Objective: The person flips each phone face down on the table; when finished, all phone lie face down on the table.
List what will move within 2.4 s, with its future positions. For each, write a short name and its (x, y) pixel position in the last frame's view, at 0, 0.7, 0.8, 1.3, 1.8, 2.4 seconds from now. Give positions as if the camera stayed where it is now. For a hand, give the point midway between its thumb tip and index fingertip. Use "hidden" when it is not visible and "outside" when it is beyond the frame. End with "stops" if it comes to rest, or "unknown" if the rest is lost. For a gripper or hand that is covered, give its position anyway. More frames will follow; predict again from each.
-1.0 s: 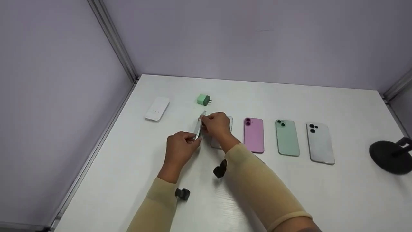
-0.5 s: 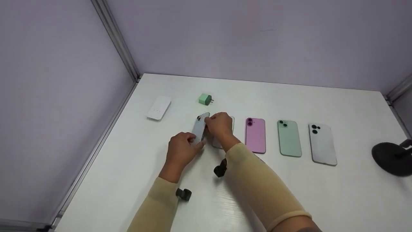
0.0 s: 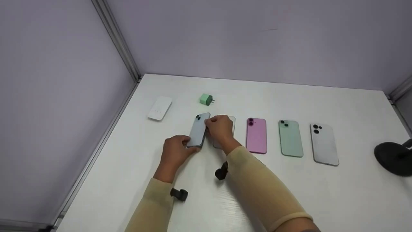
right hand: (207, 121) (201, 132) (200, 135) (200, 142) stops

